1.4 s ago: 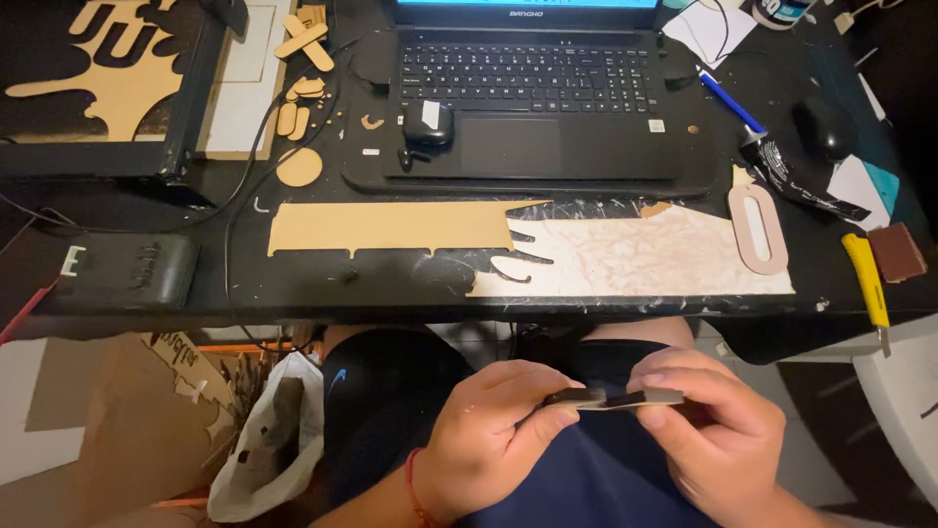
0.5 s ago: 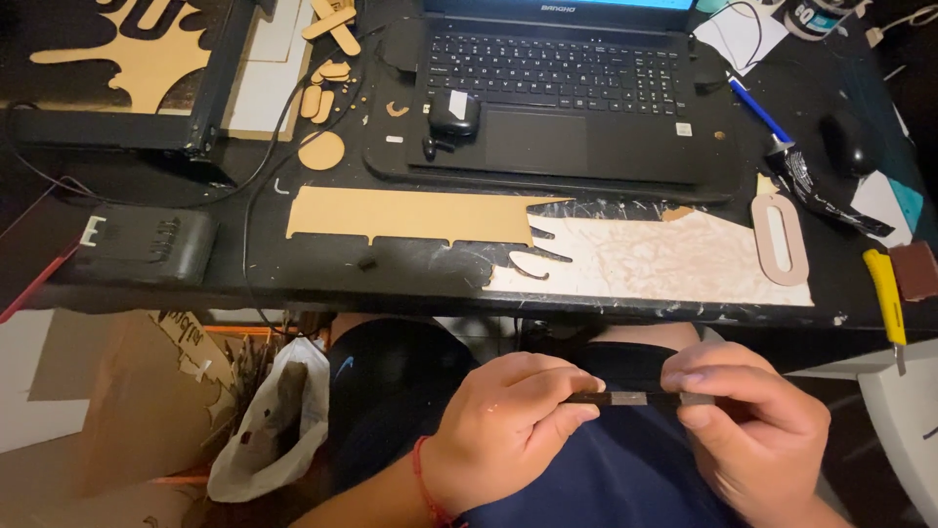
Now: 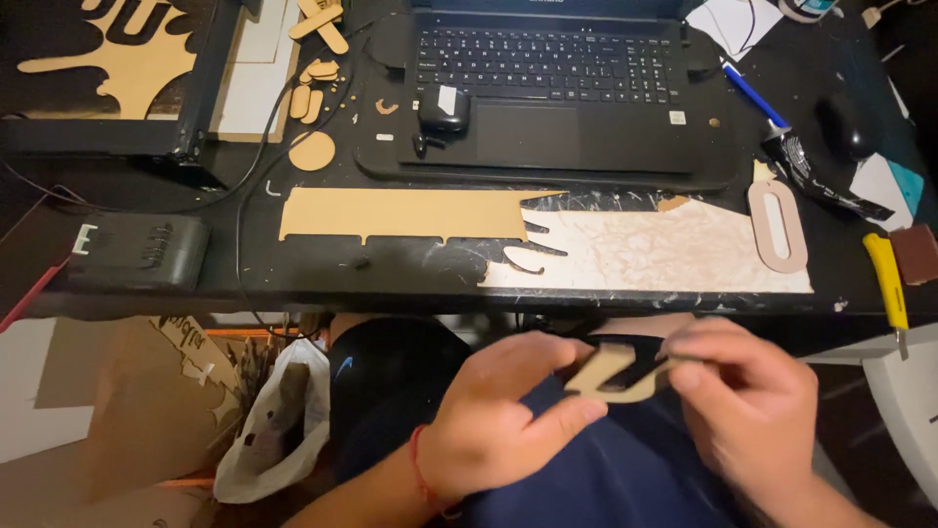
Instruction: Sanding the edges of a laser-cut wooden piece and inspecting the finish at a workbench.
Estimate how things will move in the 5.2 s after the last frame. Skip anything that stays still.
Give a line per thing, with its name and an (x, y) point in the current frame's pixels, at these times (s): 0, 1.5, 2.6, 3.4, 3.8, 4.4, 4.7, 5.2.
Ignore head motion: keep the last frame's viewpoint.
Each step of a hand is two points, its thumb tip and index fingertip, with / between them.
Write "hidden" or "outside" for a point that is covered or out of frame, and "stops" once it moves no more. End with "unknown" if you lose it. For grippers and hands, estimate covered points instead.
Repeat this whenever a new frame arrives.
U-shaped wooden piece: (621, 381) (626, 342) (633, 356) (632, 356) (627, 351) (666, 407) (671, 442) (672, 454)
left hand: (603, 403)/(586, 363) (596, 333)/(591, 325) (600, 347)/(601, 334) (593, 350)/(596, 343) (597, 343)/(594, 328) (611, 389)/(624, 373) (634, 410)/(646, 382) (635, 422)/(639, 400)
right hand: (674, 368)/(676, 351) (634, 376)/(643, 358) (663, 369)/(665, 359) (661, 367)/(659, 360) (659, 355)/(660, 344) (650, 406)/(657, 378) (661, 431)/(662, 406) (652, 424)/(649, 408)

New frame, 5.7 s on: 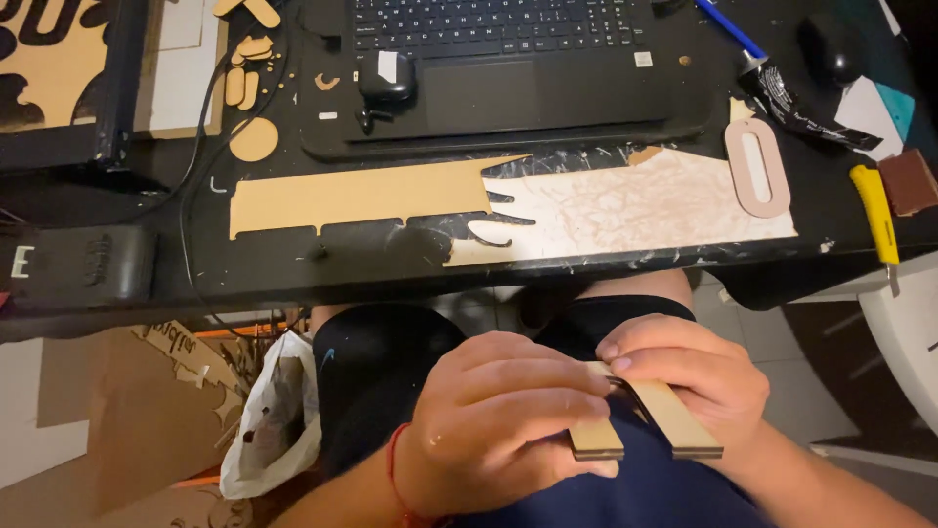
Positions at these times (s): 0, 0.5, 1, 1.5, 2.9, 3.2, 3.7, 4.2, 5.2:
U-shaped wooden piece: (639, 414) (619, 397) (615, 397) (613, 399) (611, 401) (613, 397) (618, 398) (613, 373) (619, 408)
left hand: (614, 451)/(601, 406) (591, 456)/(582, 426) (589, 448)/(580, 423) (575, 437)/(577, 426) (594, 396)/(584, 377) (597, 390)/(580, 368) (592, 386)/(579, 371) (578, 396)/(556, 372) (581, 413)/(566, 382)
right hand: (621, 376)/(614, 366) (651, 466)/(657, 412) (651, 450)/(655, 421) (652, 449)/(655, 420) (650, 444)/(655, 415) (654, 445)/(659, 412) (664, 444)/(667, 411) (653, 374)/(646, 333) (672, 435)/(686, 405)

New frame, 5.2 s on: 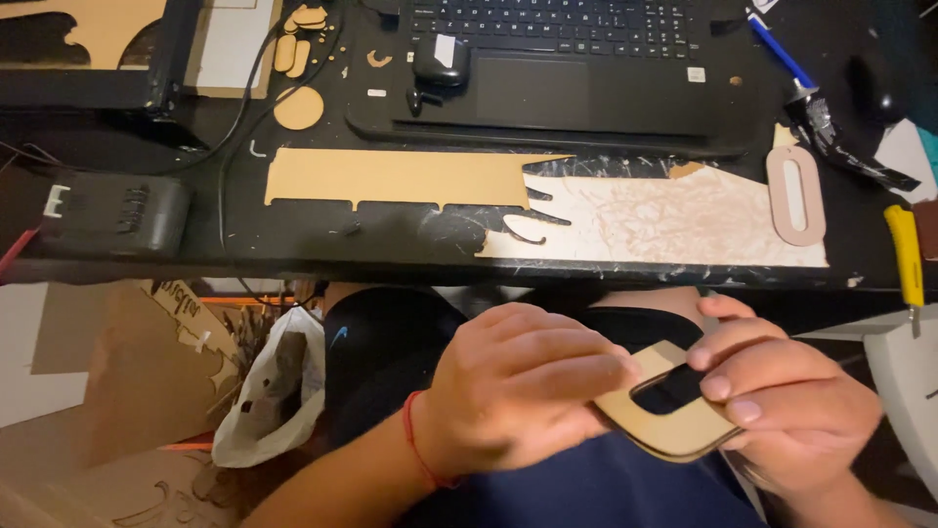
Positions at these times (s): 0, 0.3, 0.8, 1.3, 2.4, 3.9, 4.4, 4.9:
U-shaped wooden piece: (667, 408) (652, 374) (632, 341) (625, 344) (625, 355) (615, 438) (613, 422) (614, 408)
left hand: (637, 407)/(625, 374) (618, 379)/(620, 392) (602, 364)/(612, 362) (616, 401)/(607, 355) (613, 398)/(606, 363) (605, 409)/(594, 380) (604, 402)/(597, 355) (609, 409)/(603, 338)
right hand: (712, 442)/(729, 414) (693, 394)/(735, 328) (673, 358)/(622, 329) (661, 370)/(613, 338) (617, 393)/(613, 366) (623, 522)/(616, 499) (618, 498)/(623, 456) (630, 432)/(645, 364)

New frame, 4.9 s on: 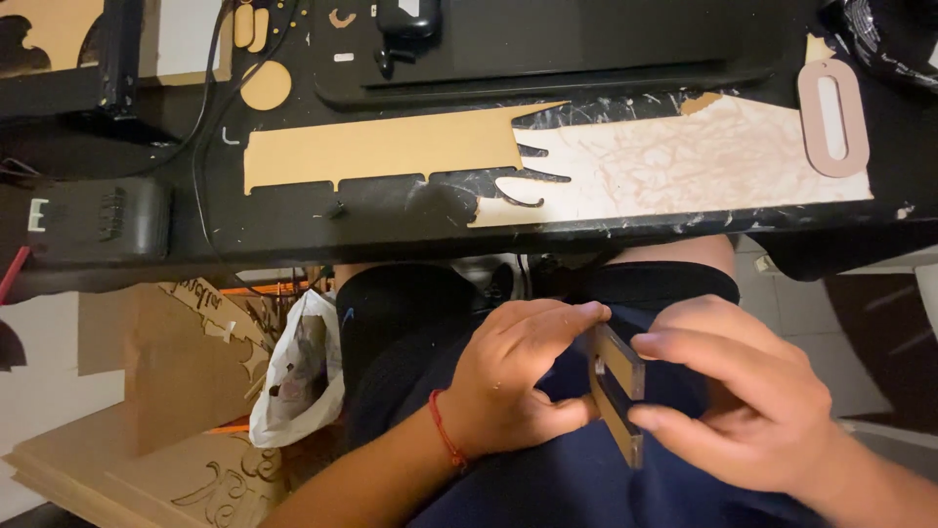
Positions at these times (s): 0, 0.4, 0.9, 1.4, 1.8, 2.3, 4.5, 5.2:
U-shaped wooden piece: (616, 387) (616, 388) (613, 387) (617, 388) (616, 392) (615, 392) (461, 315) (409, 266)
left hand: (613, 386)/(600, 313) (605, 382)/(597, 314) (613, 386)/(594, 317) (601, 361)/(596, 320) (592, 364)/(593, 323) (598, 360)/(593, 326) (486, 401)/(455, 248) (433, 325)/(369, 201)
right hand: (633, 413)/(646, 339) (632, 398)/(637, 352) (626, 401)/(628, 340) (655, 404)/(595, 254) (643, 418)/(588, 263) (635, 416)/(591, 261) (599, 322)/(608, 316) (437, 328)/(435, 165)

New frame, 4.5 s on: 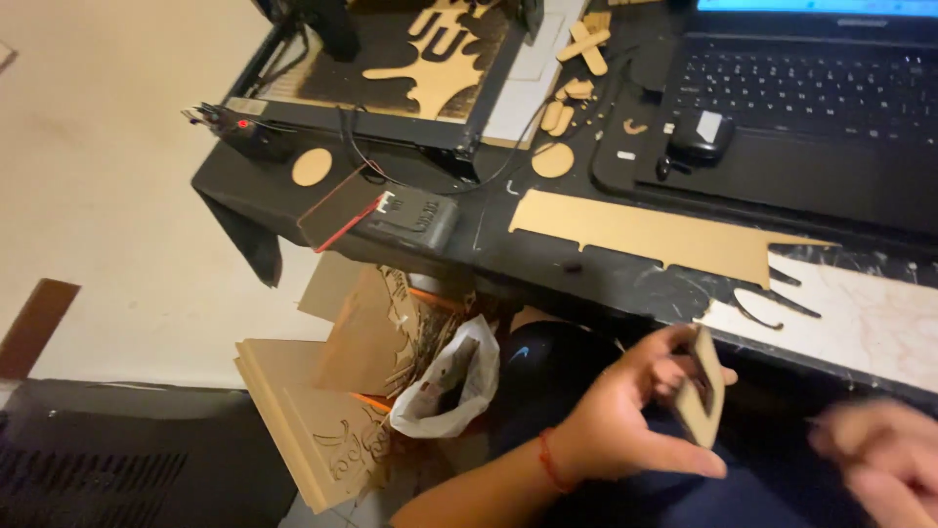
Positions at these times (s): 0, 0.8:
U-shaped wooden piece: (701, 387) (657, 330)
left hand: (711, 469)/(706, 331) (668, 385)/(633, 268)
right hand: (829, 460)/(837, 460) (673, 389)/(709, 260)

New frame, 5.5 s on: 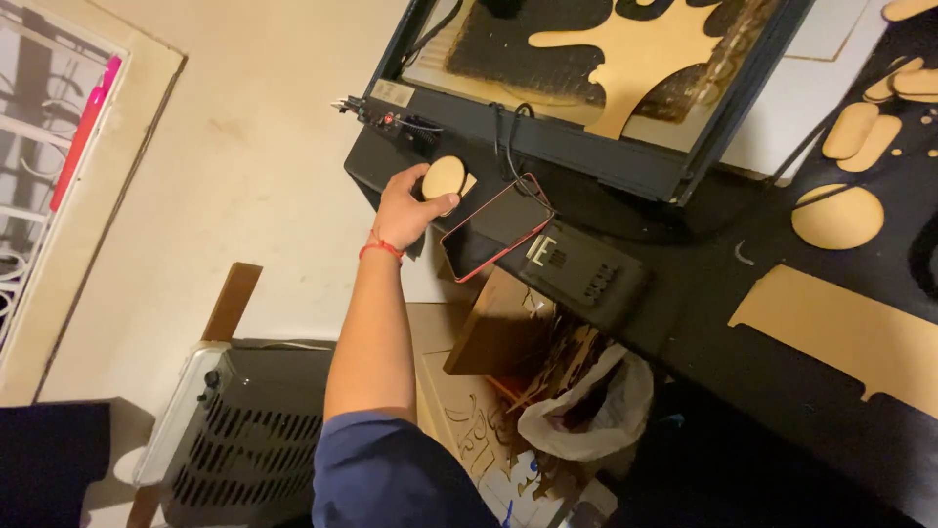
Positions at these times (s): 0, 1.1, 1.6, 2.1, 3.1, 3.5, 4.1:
U-shaped wooden piece: (460, 186) (437, 203) (434, 208) (534, 282) outside outside outside
round wooden disc: (443, 177) (445, 185) (442, 189) (654, 362) hidden hidden hidden
left hand: (453, 198)/(431, 169) (443, 214)/(412, 166) (439, 220)/(401, 178) (612, 403)/(573, 315) unknown

